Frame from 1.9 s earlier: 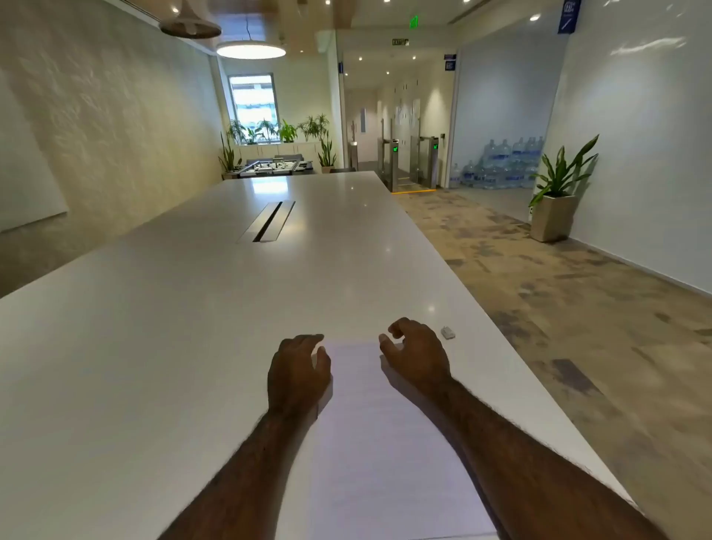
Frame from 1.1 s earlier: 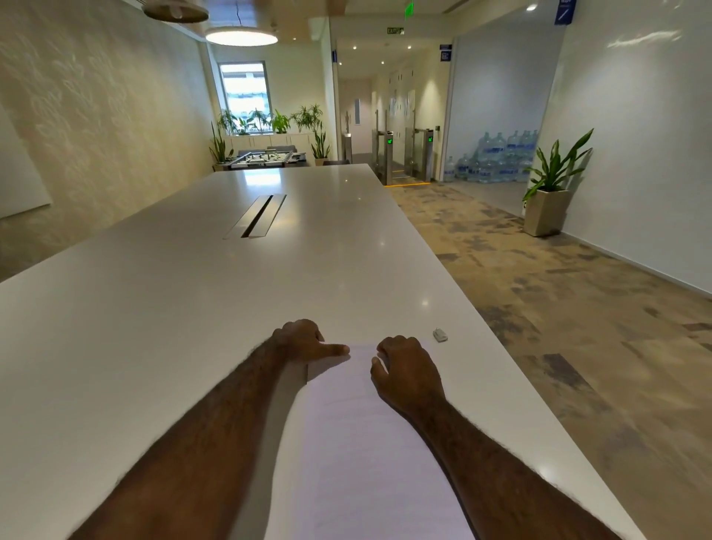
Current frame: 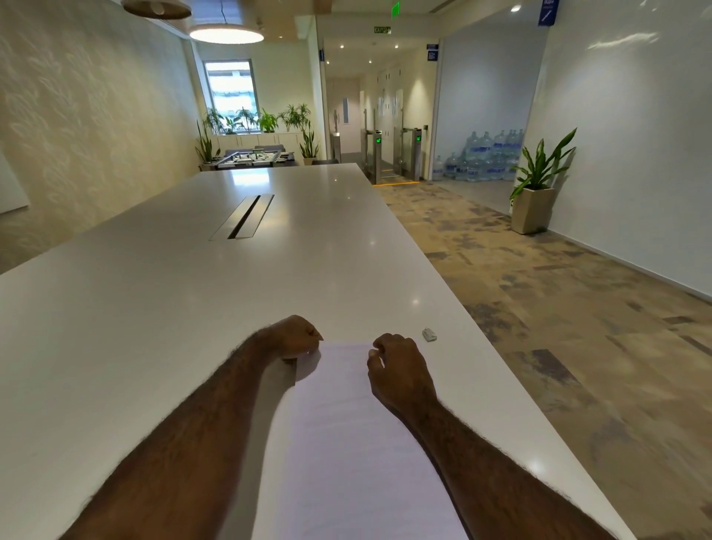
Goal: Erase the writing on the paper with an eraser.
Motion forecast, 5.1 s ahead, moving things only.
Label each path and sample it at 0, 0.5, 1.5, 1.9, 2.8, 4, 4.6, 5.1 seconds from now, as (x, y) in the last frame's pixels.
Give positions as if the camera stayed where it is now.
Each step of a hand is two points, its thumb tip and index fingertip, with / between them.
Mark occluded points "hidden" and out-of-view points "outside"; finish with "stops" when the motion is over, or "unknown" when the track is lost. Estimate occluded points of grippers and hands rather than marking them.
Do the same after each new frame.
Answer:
white paper sheets: (365, 448) (380, 439) (369, 453) (356, 461) (393, 395) (393, 392) (378, 450) (370, 469)
small white eraser: (428, 334) (399, 349) (337, 381) (311, 392) (277, 406) hidden hidden (314, 387)
left hand: (308, 343)/(316, 348) (291, 360)/(309, 348) (303, 420)/(283, 400) (311, 419)/(273, 370) (307, 419)/(271, 374) (305, 420)/(268, 374) (308, 423)/(270, 378) (312, 421)/(289, 372)
right hand: (377, 348)/(376, 344) (427, 335)/(424, 327) (338, 378)/(336, 381) (307, 384)/(308, 384) (283, 396)/(280, 395) (291, 397)/(283, 400) (344, 352)/(343, 357) (314, 381)/(315, 385)

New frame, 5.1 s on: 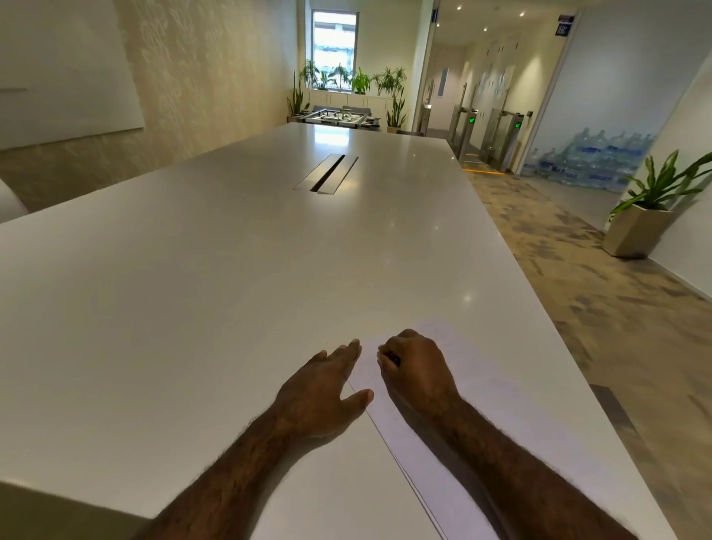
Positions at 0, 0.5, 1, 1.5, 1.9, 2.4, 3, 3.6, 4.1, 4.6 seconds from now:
white paper sheets: (423, 451) (425, 443) (426, 437) (470, 396) (472, 402) (443, 417) (410, 421) (433, 425) (441, 418) (421, 437)
small white eraser: (380, 355) (387, 341) hidden hidden hidden (364, 313) hidden hidden hidden (393, 353)
right hand: (382, 349)/(380, 353) (387, 341)/(382, 348) (391, 342)/(386, 349) (372, 368)/(368, 377) (374, 380)/(370, 388) (447, 322)/(444, 315) (358, 301)/(347, 294) (409, 342)/(405, 348) (441, 323)/(440, 327) (391, 352)/(390, 350)

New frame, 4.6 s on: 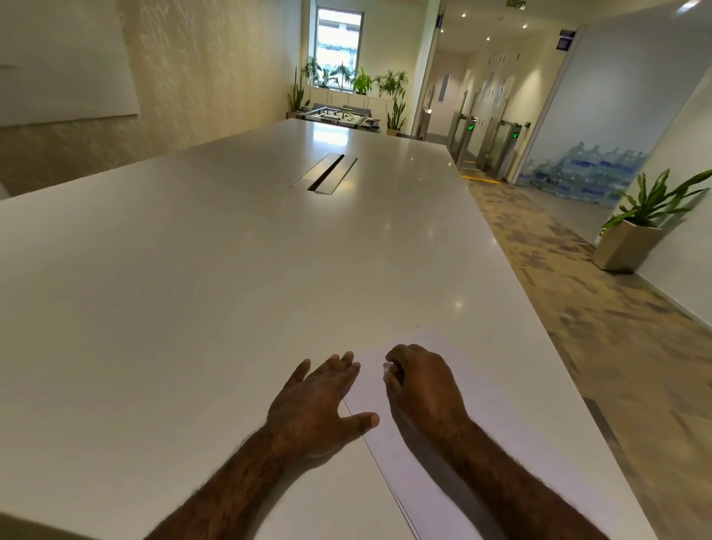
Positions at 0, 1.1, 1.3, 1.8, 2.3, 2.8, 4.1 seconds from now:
white paper sheets: (414, 457) (424, 451) (419, 454) (416, 450) (437, 443) (437, 435) (432, 435)
small white eraser: (388, 366) (394, 354) hidden hidden hidden hidden (442, 319)
left hand: (376, 407)/(359, 350) (374, 409)/(359, 351) (374, 407)/(360, 349) (373, 407)/(358, 348) (374, 412)/(359, 352) (375, 408)/(359, 349) (377, 415)/(323, 323)
right hand: (386, 364)/(384, 362) (393, 356)/(389, 365) (381, 359)/(376, 363) (394, 369)/(388, 380) (438, 345)/(435, 352) (438, 338)/(435, 345) (440, 326)/(438, 318)

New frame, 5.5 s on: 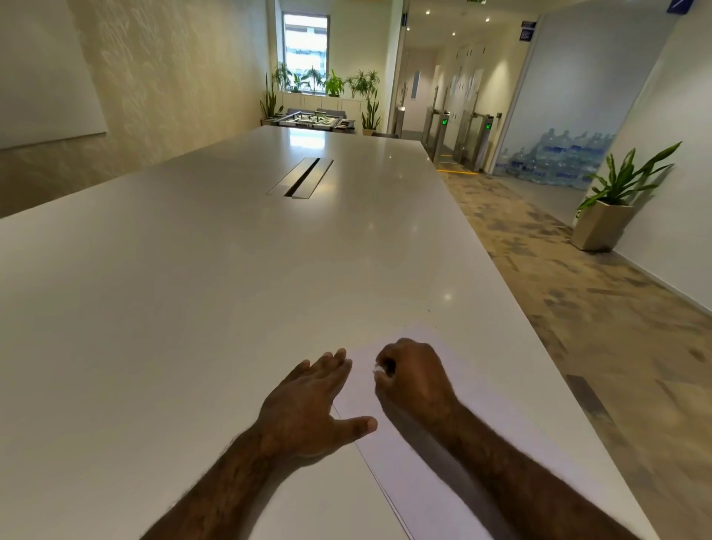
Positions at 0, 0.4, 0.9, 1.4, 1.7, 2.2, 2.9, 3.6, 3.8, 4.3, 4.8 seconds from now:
white paper sheets: (412, 457) (411, 464) (414, 460) (406, 464) (409, 460) (418, 447) (429, 431) (408, 449) (419, 447) (428, 439) (419, 431)
small white eraser: (379, 370) (363, 393) (365, 386) (362, 396) (379, 386) (396, 366) (423, 340) (387, 379) (400, 371) (431, 352) (415, 347)
right hand: (373, 364)/(370, 359) (364, 390)/(357, 389) (364, 390)/(358, 387) (372, 397)/(360, 400) (386, 389)/(378, 391) (403, 366)/(398, 370) (424, 345)/(423, 350) (391, 383)/(385, 387) (410, 370)/(405, 373) (432, 357)/(426, 361) (415, 351)/(410, 356)

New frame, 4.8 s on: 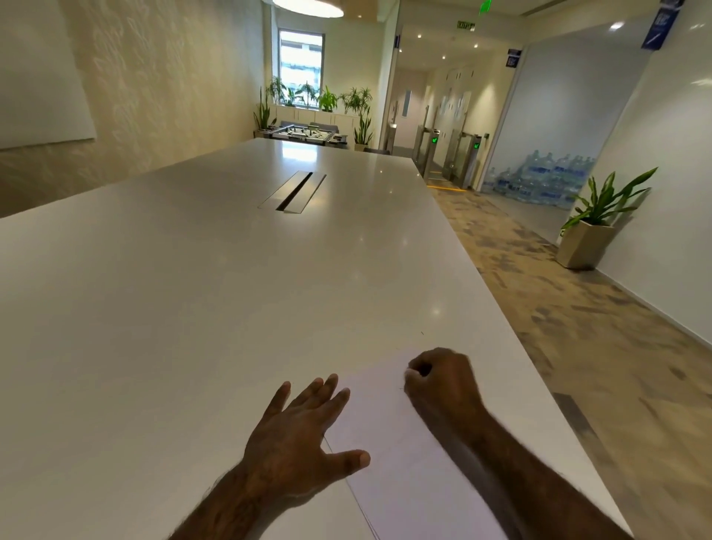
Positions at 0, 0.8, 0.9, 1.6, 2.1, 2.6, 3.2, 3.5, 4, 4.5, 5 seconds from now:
white paper sheets: (414, 465) (407, 450) (414, 450) (408, 458) (419, 450) (421, 459) (420, 457) (427, 460) (396, 497) (396, 500) (404, 488)
small white eraser: (409, 373) (402, 374) (422, 358) (392, 358) (467, 334) (430, 367) (436, 359) (444, 368) (371, 423) (349, 437) (348, 403)
left hand: (369, 457)/(351, 379) (369, 454)/(352, 376) (367, 458)/(351, 380) (372, 453)/(322, 360) (371, 460)/(322, 357) (368, 458)/(352, 380) (365, 456)/(350, 379) (367, 457)/(350, 380) (365, 442)/(344, 373) (362, 460)/(332, 366) (360, 459)/(332, 364)
right hand: (409, 377)/(404, 382) (405, 379)/(403, 392) (419, 362)/(419, 372) (393, 370)/(383, 371) (456, 337)/(451, 338) (429, 371)/(426, 375) (439, 366)/(440, 371) (446, 374)/(444, 383) (366, 423)/(362, 418) (348, 427)/(341, 422) (342, 405)/(338, 401)

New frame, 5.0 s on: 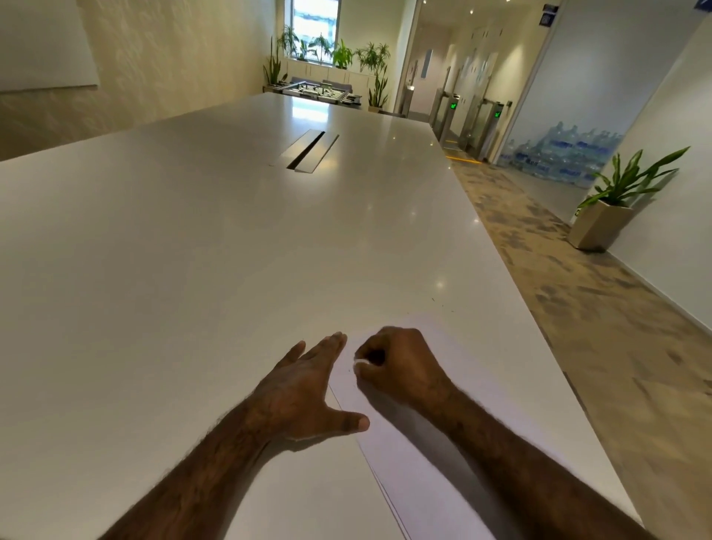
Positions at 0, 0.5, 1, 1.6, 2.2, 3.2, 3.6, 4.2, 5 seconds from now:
white paper sheets: (412, 445) (414, 452) (419, 446) (415, 475) (413, 468) (437, 439) (438, 439) (418, 440) (422, 450)
small white eraser: (360, 363) (369, 367) (407, 364) (380, 397) (390, 398) (447, 366) (462, 353) (431, 340) (352, 345)
left hand: (370, 416)/(345, 325) (371, 420)/(346, 328) (370, 420)/(344, 328) (371, 419)/(345, 327) (378, 423)/(359, 340) (371, 421)/(358, 342) (369, 420)/(358, 342) (378, 427)/(331, 314) (374, 425)/(327, 304)
right hand: (354, 364)/(350, 360) (366, 369)/(361, 370) (407, 370)/(399, 374) (390, 397)/(381, 399) (396, 405)/(387, 409) (445, 372)/(439, 371) (467, 360)/(463, 368) (415, 352)/(410, 346) (356, 344)/(341, 348)

